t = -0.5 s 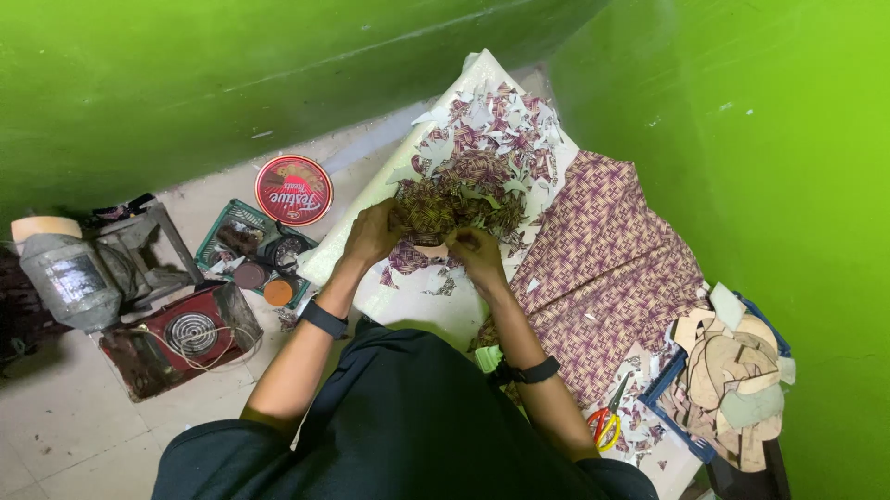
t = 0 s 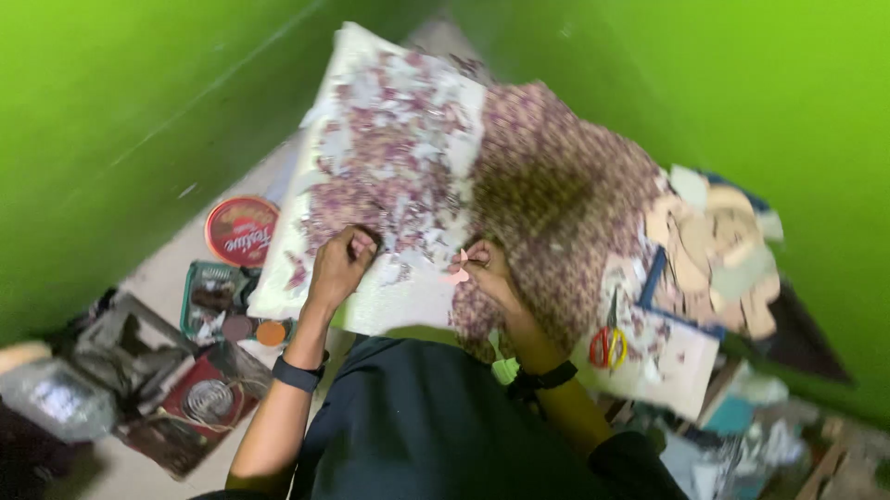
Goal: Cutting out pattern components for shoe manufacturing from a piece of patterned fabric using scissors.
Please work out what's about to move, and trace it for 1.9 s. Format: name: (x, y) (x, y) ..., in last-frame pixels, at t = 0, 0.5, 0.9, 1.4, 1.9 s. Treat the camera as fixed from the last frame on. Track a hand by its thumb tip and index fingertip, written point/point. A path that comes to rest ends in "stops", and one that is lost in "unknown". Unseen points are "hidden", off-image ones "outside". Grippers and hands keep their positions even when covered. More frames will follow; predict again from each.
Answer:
purple and cream patterned fabric: (553, 206) (553, 206) (551, 235) (616, 238) (695, 255)
small pink pattern template: (459, 269) (544, 335) hidden hidden hidden
left hand: (371, 248)/(367, 242) (474, 305)/(465, 281) (485, 295)/(473, 291) (577, 246)/(554, 243) (616, 297)/(644, 275)
right hand: (464, 261)/(471, 256) (554, 325)/(558, 313) (564, 330)/(591, 320) (694, 282)/(689, 268) (866, 304)/(877, 280)

